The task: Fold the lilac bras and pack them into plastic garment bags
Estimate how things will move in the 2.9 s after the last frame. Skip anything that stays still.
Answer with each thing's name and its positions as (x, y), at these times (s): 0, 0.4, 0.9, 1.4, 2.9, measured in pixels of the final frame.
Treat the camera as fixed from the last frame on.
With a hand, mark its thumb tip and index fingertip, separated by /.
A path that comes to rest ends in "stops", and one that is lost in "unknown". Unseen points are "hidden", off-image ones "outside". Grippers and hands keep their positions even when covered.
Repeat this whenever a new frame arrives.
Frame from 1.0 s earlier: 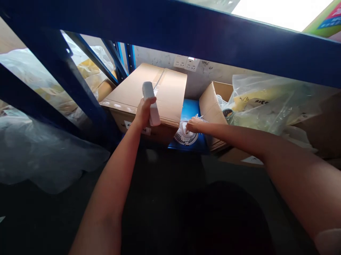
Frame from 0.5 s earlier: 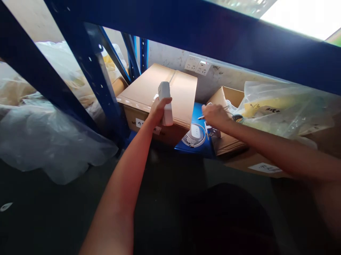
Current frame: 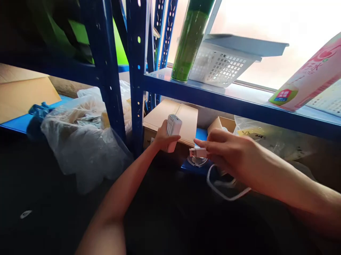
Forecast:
white power bank: (173, 132) (158, 135) (157, 130) (156, 134) (173, 152)
white USB cable: (214, 186) (172, 206) (190, 168) (174, 169) (184, 169)
left hand: (180, 136)/(171, 126) (158, 146)/(153, 121) (159, 140)/(151, 125) (164, 131)/(160, 126) (176, 152)/(183, 147)
right hand: (210, 155)/(197, 155) (190, 141)/(199, 156) (189, 130)/(188, 138) (176, 130)/(173, 142) (172, 142)/(172, 150)

